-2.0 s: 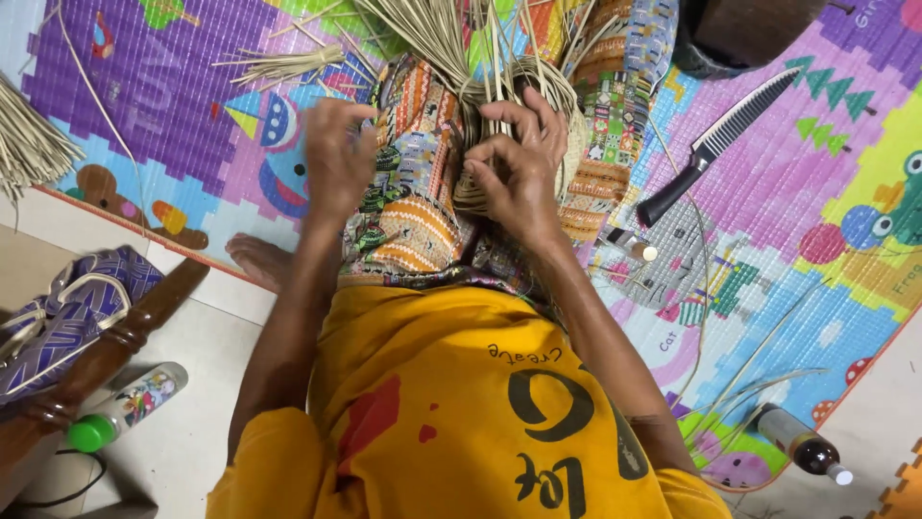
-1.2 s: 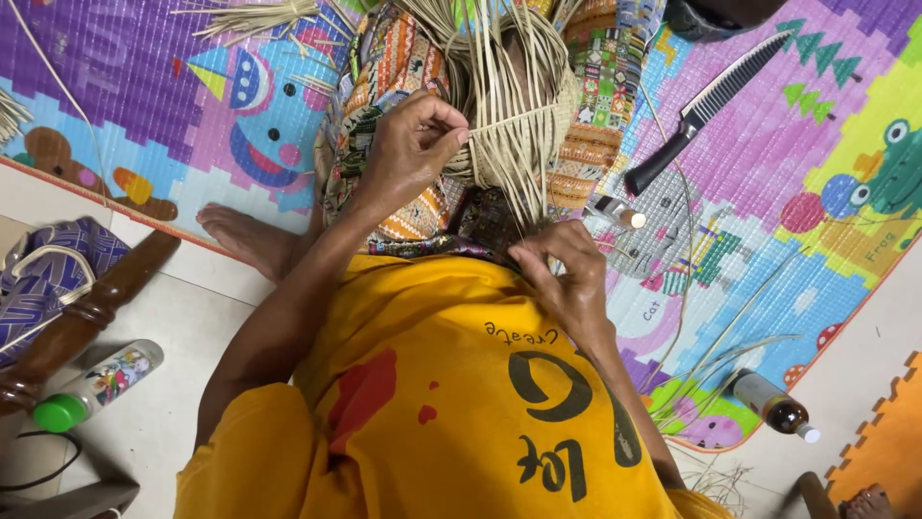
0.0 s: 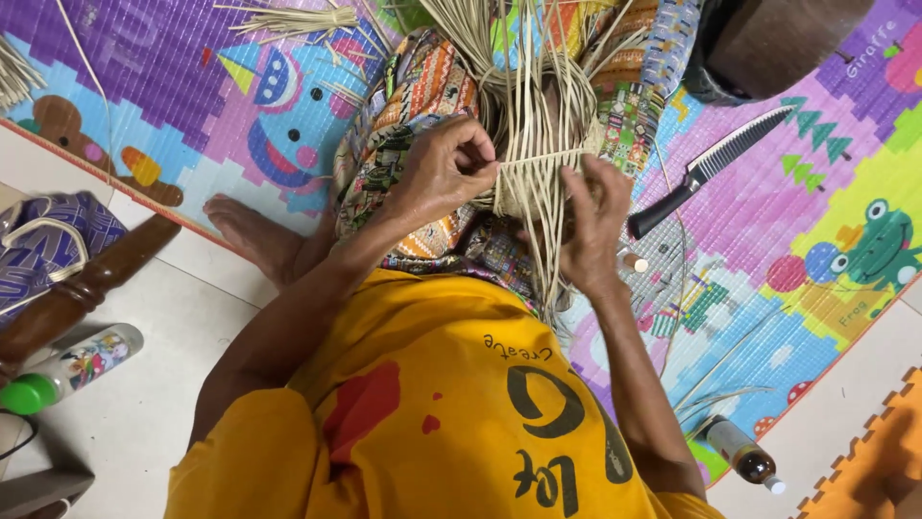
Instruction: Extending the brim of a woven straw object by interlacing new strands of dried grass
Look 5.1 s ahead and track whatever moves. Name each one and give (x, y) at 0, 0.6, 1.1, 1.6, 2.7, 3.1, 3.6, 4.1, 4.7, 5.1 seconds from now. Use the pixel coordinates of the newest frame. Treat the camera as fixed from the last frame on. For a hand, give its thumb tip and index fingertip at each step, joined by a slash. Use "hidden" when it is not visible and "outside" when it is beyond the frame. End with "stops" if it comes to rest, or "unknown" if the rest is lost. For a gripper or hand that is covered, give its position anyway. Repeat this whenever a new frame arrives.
partly woven straw piece with loose strands on a wooden form: (539, 151) (539, 159) (533, 154) (532, 155) (530, 158) (541, 165) (541, 163) (538, 163) stops
left hand: (492, 163)/(487, 155) (496, 166)/(506, 134) (496, 161)/(501, 117) (496, 165)/(500, 159) (508, 167)/(510, 143) (504, 169)/(515, 163) (511, 169)/(510, 165) (508, 170)/(514, 150) stops
right hand: (556, 184)/(560, 158) (513, 135)/(523, 123) (511, 164)/(527, 134) (511, 149)/(527, 153) (513, 142)/(530, 149) (519, 191)/(537, 189) (513, 198)/(527, 198) (520, 164)/(539, 167) (528, 160)/(538, 164) (535, 172)/(541, 178)

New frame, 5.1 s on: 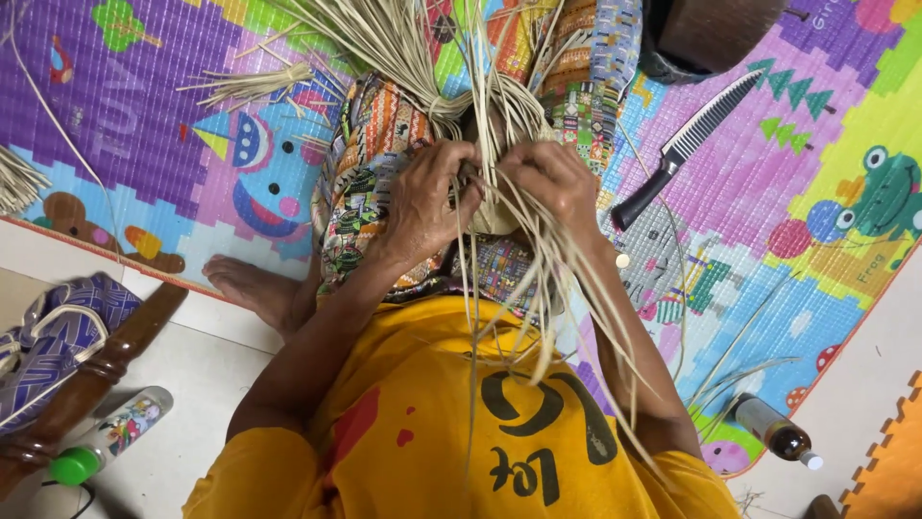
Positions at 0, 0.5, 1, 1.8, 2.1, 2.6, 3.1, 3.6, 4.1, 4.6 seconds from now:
left hand: (473, 176)/(473, 153) (482, 172)/(496, 105) (467, 156)/(460, 106) (477, 161)/(484, 158) (487, 166)/(486, 145) (492, 169)/(492, 162) (478, 185)/(497, 153) (467, 187)/(497, 150) (472, 190)/(500, 162) (471, 195)/(496, 166)
right hand: (495, 172)/(502, 176) (525, 192)/(537, 118) (492, 147)/(496, 145) (484, 205)/(497, 195) (496, 159)/(498, 154) (502, 206)/(507, 196) (519, 174)/(514, 165) (508, 161)/(509, 149) (520, 179)/(522, 165) (521, 195)/(520, 181)

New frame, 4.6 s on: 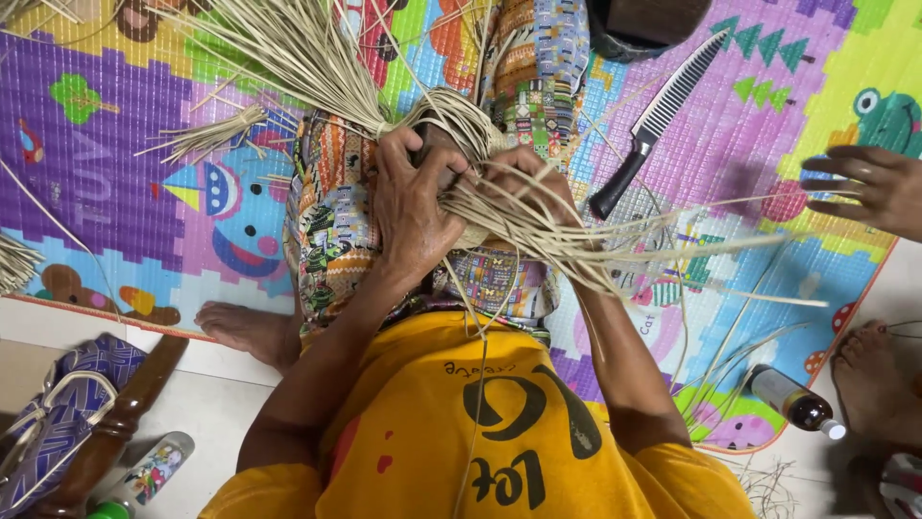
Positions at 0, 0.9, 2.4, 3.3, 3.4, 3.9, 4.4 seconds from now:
partly woven straw piece with loose strands on a wooden form: (461, 176) (460, 176) (455, 159) (469, 172) (466, 167) (473, 148) (470, 151)
left hand: (439, 209)/(454, 178) (449, 182)/(435, 133) (432, 164)/(482, 124) (465, 166)/(476, 168) (461, 161)/(474, 160) (462, 173)/(479, 151) (478, 164)/(475, 144)
right hand: (485, 202)/(483, 188) (457, 138)/(458, 135) (540, 176)/(503, 116) (494, 181)/(491, 158) (489, 170)/(491, 155) (504, 171)/(502, 158) (499, 158)/(491, 146)

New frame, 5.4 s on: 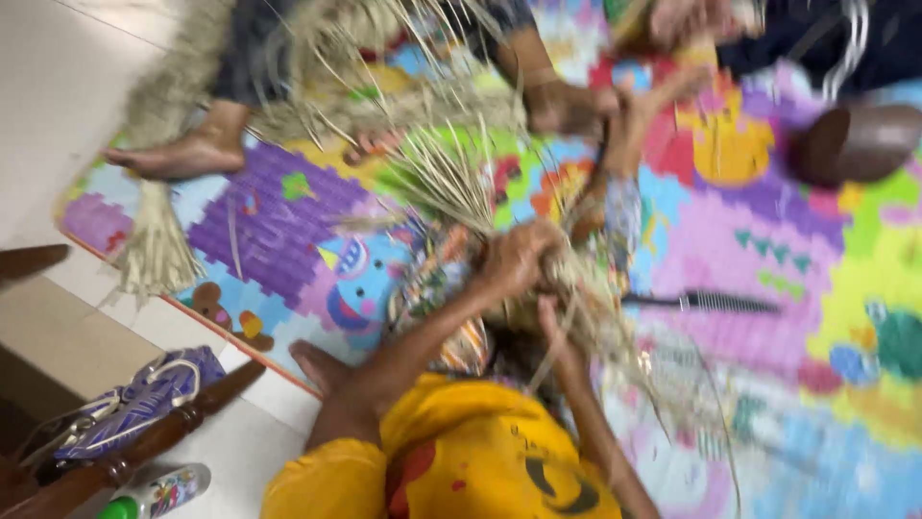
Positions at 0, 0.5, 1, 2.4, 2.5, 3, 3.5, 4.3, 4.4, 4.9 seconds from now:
partly woven straw piece with loose strands on a wooden form: (526, 281) (526, 284) (526, 303) stops
left hand: (541, 253)/(552, 243) (507, 186)/(517, 181) (465, 210)/(456, 221) (525, 289)/(490, 270) (529, 287)/(493, 265) (527, 291)/(497, 261) (522, 279)/(504, 255) (493, 268)/(492, 264) (494, 267)/(490, 264) (515, 233)/(516, 232)
right hand: (529, 284)/(541, 287) (584, 416)/(583, 422) (725, 473)/(730, 476) (548, 299)/(543, 290) (545, 298)/(545, 290) (549, 294)/(546, 290) (552, 277)/(553, 281) (564, 280)/(558, 269) (565, 278)/(558, 273) (560, 280)/(551, 273)

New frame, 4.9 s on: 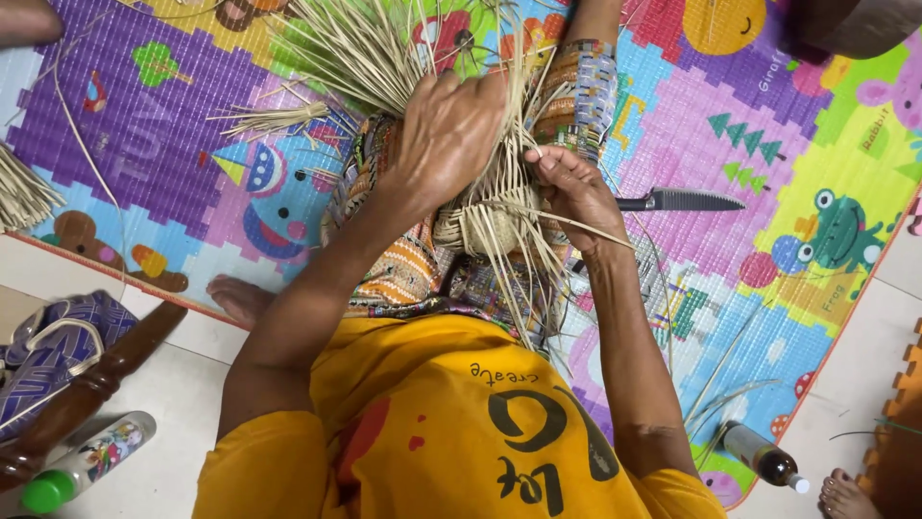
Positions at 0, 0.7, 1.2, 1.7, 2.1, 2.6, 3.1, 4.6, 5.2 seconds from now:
partly woven straw piece with loose strands on a wooden form: (497, 195) (506, 184) (506, 183) (492, 185) (509, 180) (508, 186) (504, 184) (501, 181) (503, 176)
left hand: (486, 101)/(487, 99) (508, 242)/(517, 242) (484, 136)/(495, 94) (455, 202)/(450, 192) (455, 190)/(457, 190) (462, 199)/(461, 196) (460, 201)/(463, 187) stops
right hand: (543, 164)/(531, 155) (580, 164)/(579, 163) (650, 156)/(673, 110) (538, 183)/(539, 188) (412, 227)/(414, 230) (391, 243)/(397, 241) (448, 226)/(431, 226) (483, 248)/(484, 254) (472, 202)/(476, 202)

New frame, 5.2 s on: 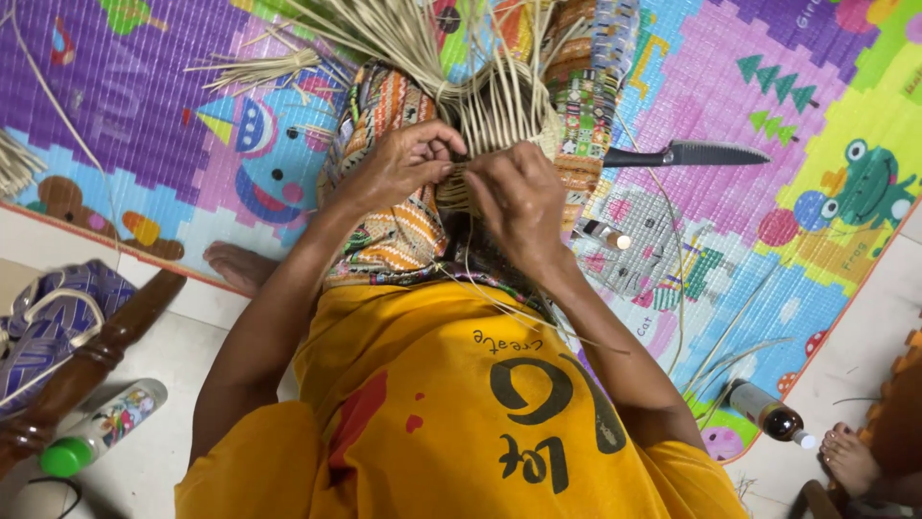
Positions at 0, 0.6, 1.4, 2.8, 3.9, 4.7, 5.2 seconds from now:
partly woven straw piece with loose strands on a wooden form: (504, 141) (520, 146) (510, 139) (493, 157) (500, 154) stops
left hand: (449, 169)/(459, 149) (345, 51)/(358, 50) (338, 172)/(336, 164) (467, 176)/(471, 139) (464, 168)/(470, 149) stops
right hand: (470, 170)/(474, 170) (474, 161)/(483, 165) (463, 165)/(469, 172) (473, 141)/(476, 136) (477, 170)/(485, 175) (476, 169)/(482, 170) (476, 165)/(481, 164)

